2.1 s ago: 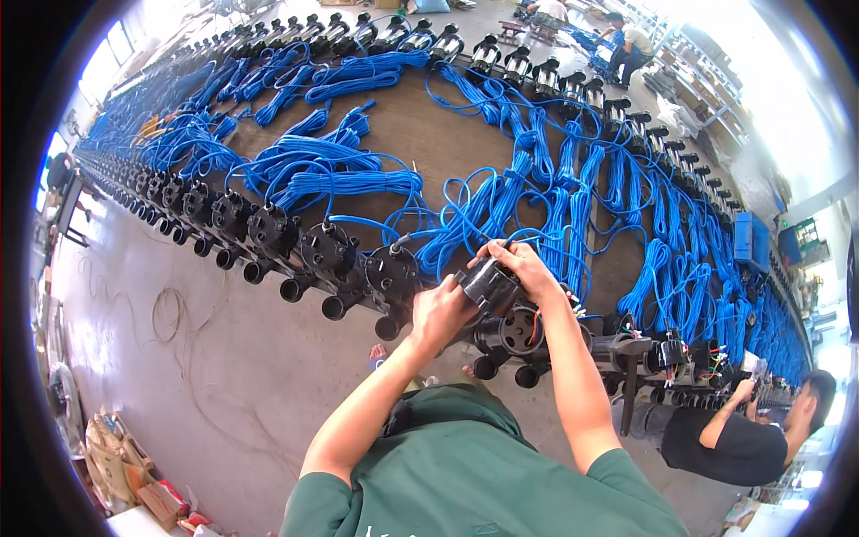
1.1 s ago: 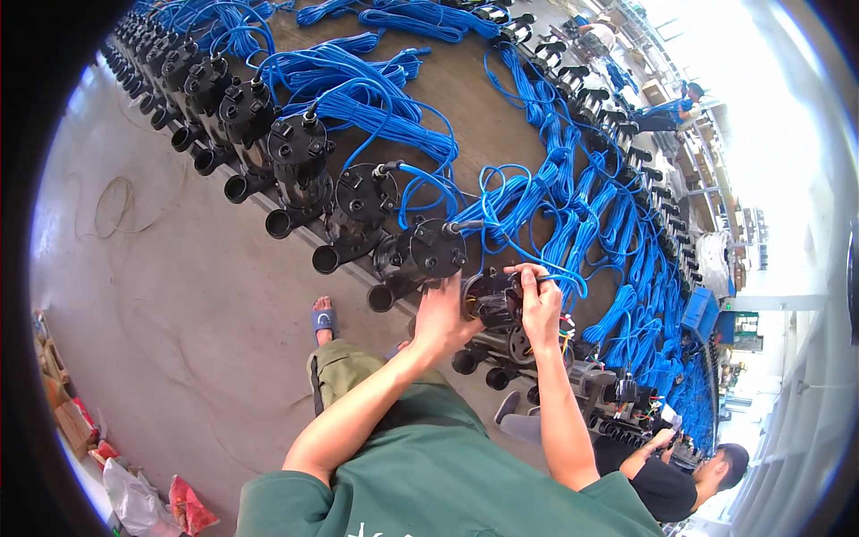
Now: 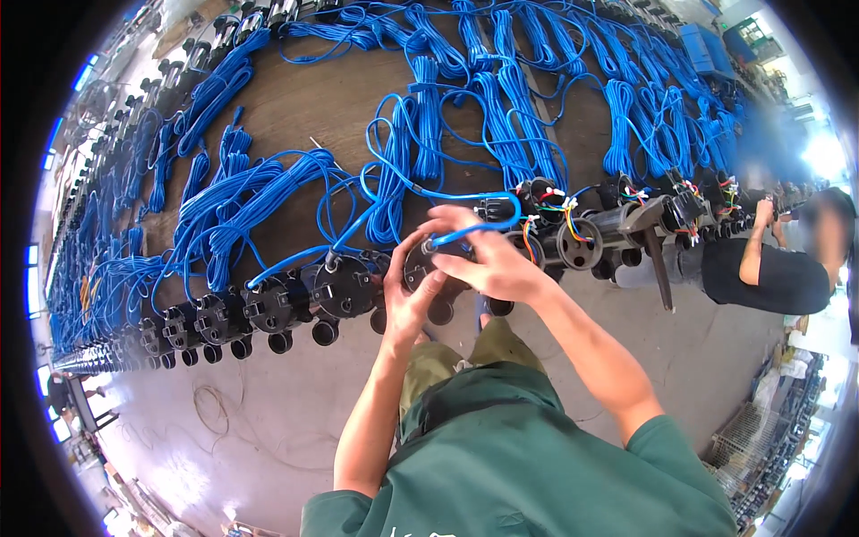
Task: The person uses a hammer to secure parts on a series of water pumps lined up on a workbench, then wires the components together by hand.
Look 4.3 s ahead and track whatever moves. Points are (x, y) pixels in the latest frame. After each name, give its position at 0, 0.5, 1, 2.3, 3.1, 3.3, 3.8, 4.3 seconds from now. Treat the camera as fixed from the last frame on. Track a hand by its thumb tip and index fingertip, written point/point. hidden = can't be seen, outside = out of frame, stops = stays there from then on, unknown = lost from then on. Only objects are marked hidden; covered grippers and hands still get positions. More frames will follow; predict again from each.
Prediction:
hammer with steel head: (650, 228) (650, 228) (657, 241) (539, 284) (530, 287) (539, 289) (500, 274) (476, 256)
black pump cap with blue cable: (432, 266) (434, 276) (433, 278) (436, 283) (438, 285) (440, 282) (451, 272) (450, 266)
left hand: (443, 274)/(423, 235) (441, 274)/(424, 239) (440, 276)/(423, 239) (440, 282)/(420, 250) (470, 301)/(418, 247) (469, 299)/(421, 245) (474, 291)/(428, 240) (472, 286)/(426, 234)
right hand: (445, 243)/(436, 226) (479, 164)/(482, 145) (646, 260)/(651, 271) (542, 323)/(545, 323) (533, 326)/(537, 319) (536, 326)/(541, 316) (510, 308)/(523, 300) (482, 304)/(497, 281)

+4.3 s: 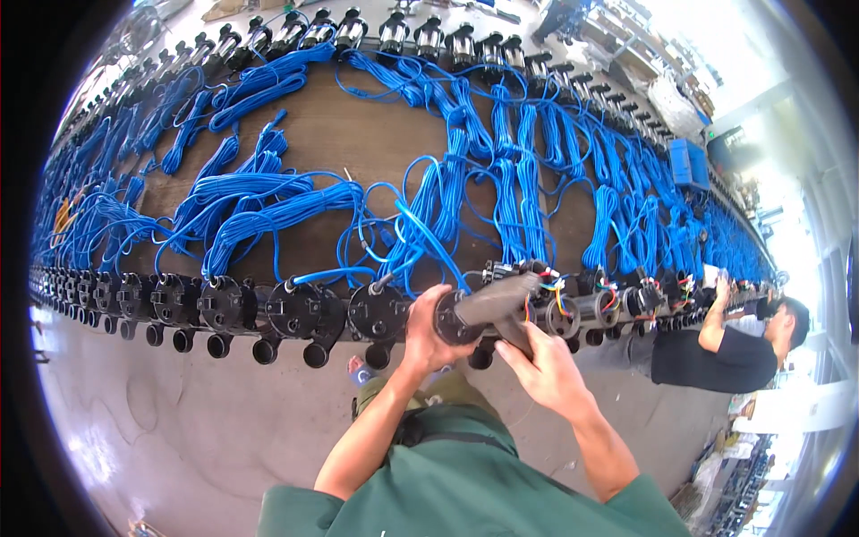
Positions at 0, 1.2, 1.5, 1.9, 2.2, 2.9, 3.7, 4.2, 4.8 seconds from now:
hammer with steel head: (501, 309) (518, 315) (476, 317) (531, 315) (548, 354) (490, 396) (488, 405) (496, 406) (495, 396)
left hand: (475, 338)/(448, 285) (468, 341)/(440, 291) (465, 344)/(438, 291) (467, 333)/(435, 279) (437, 376)/(407, 349) (440, 361)/(435, 342) (450, 365)/(431, 343) stops
right hand: (502, 347)/(511, 332) (507, 353)/(523, 348) (476, 354)/(491, 351) (523, 349)/(525, 353) (528, 384)/(531, 394) (491, 404)/(499, 393) (488, 394)/(503, 396) (493, 403)/(500, 399) (495, 403)/(500, 398)

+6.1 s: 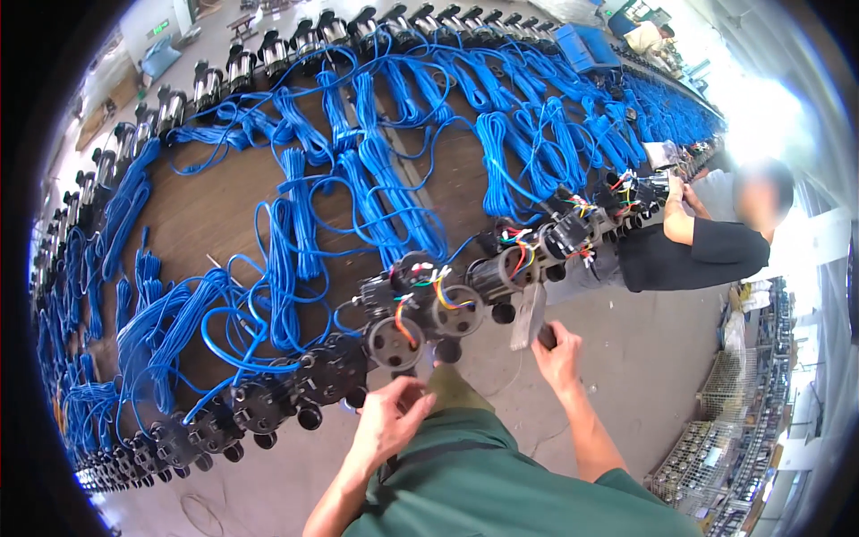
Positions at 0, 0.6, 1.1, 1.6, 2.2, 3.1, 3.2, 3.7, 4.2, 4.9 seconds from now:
hammer with steel head: (533, 321) (527, 274) (525, 269) (525, 269) (525, 269) (525, 269) (525, 269) (525, 269) (521, 271) (524, 316)
black pump cap with blue cable: (378, 295) (352, 289) (386, 291) (408, 291) (408, 303) (408, 320) (403, 322) (405, 343) (390, 345) (393, 354)
left hand: (430, 399)/(424, 387) (351, 290)/(336, 296) (367, 319)/(349, 297) (424, 321)/(411, 329) (414, 336)/(394, 331) (418, 354)/(395, 337) (414, 352)/(392, 337) (405, 368)/(363, 352) (401, 343)/(375, 319) (397, 349)/(373, 332)
right hand: (529, 334)/(543, 332) (528, 298)/(541, 277) (375, 269)/(358, 280) (399, 265)/(378, 272) (396, 273)/(387, 278) (396, 285)/(389, 286) (391, 294)/(385, 292) (390, 329)/(382, 321) (526, 269)/(534, 253) (518, 345)/(524, 352)

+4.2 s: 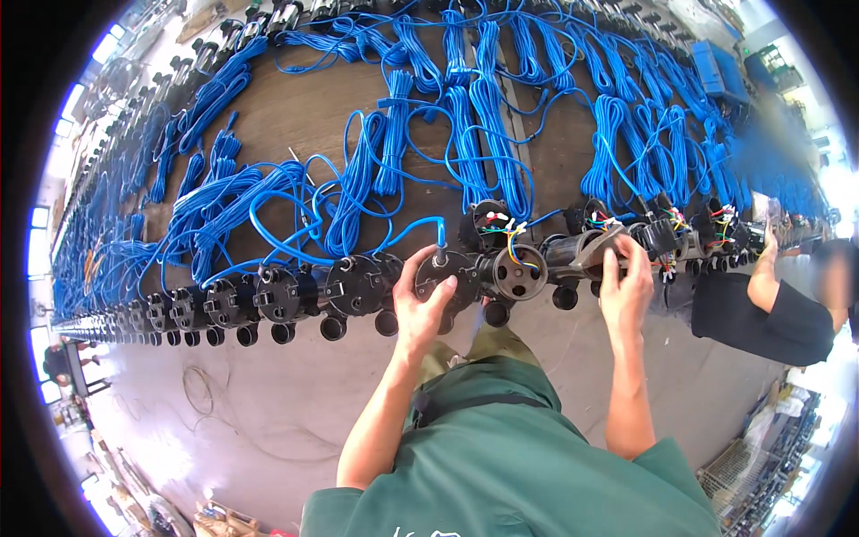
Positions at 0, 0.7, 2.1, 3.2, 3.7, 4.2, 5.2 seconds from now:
hammer with steel head: (601, 251) (589, 300) (511, 290) (516, 259) (512, 282) (508, 273) (549, 309)
black pump cap with blue cable: (443, 279) (443, 292) (447, 287) (469, 270) (473, 267) (461, 267) (449, 290)
left hand: (455, 280)/(437, 249) (448, 286)/(430, 262) (453, 283)/(440, 250) (485, 297)/(438, 240) (488, 295)/(444, 240) (477, 290)/(439, 240) (470, 322)/(460, 319)
right hand: (607, 251)/(620, 238) (572, 328)/(575, 338) (521, 320)/(527, 314) (521, 305)/(531, 330) (486, 316)/(502, 320) (509, 301)/(528, 305) (530, 346)/(540, 347)

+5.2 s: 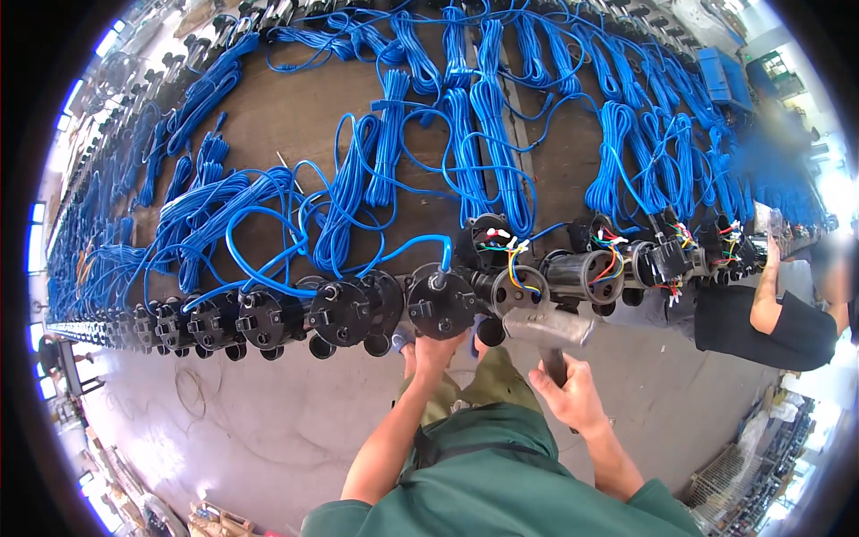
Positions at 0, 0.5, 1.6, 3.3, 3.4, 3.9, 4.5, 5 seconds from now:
hammer with steel head: (549, 334) (478, 402) (489, 412) (503, 384) (500, 426) (493, 400) (516, 394) (494, 305)
left hand: (465, 337)/(454, 332) (464, 332)/(446, 308) (462, 332)/(447, 308) (454, 342)/(443, 315) (455, 341)/(442, 311) (462, 341)/(443, 314) (460, 352)/(429, 319) (474, 319)/(420, 273)
right hand: (528, 373)/(538, 373) (498, 383)/(500, 377) (491, 387)/(510, 390) (515, 393)/(520, 383) (509, 409)/(515, 399) (505, 392)/(516, 393) (520, 399)/(526, 395) (502, 344)/(521, 334)

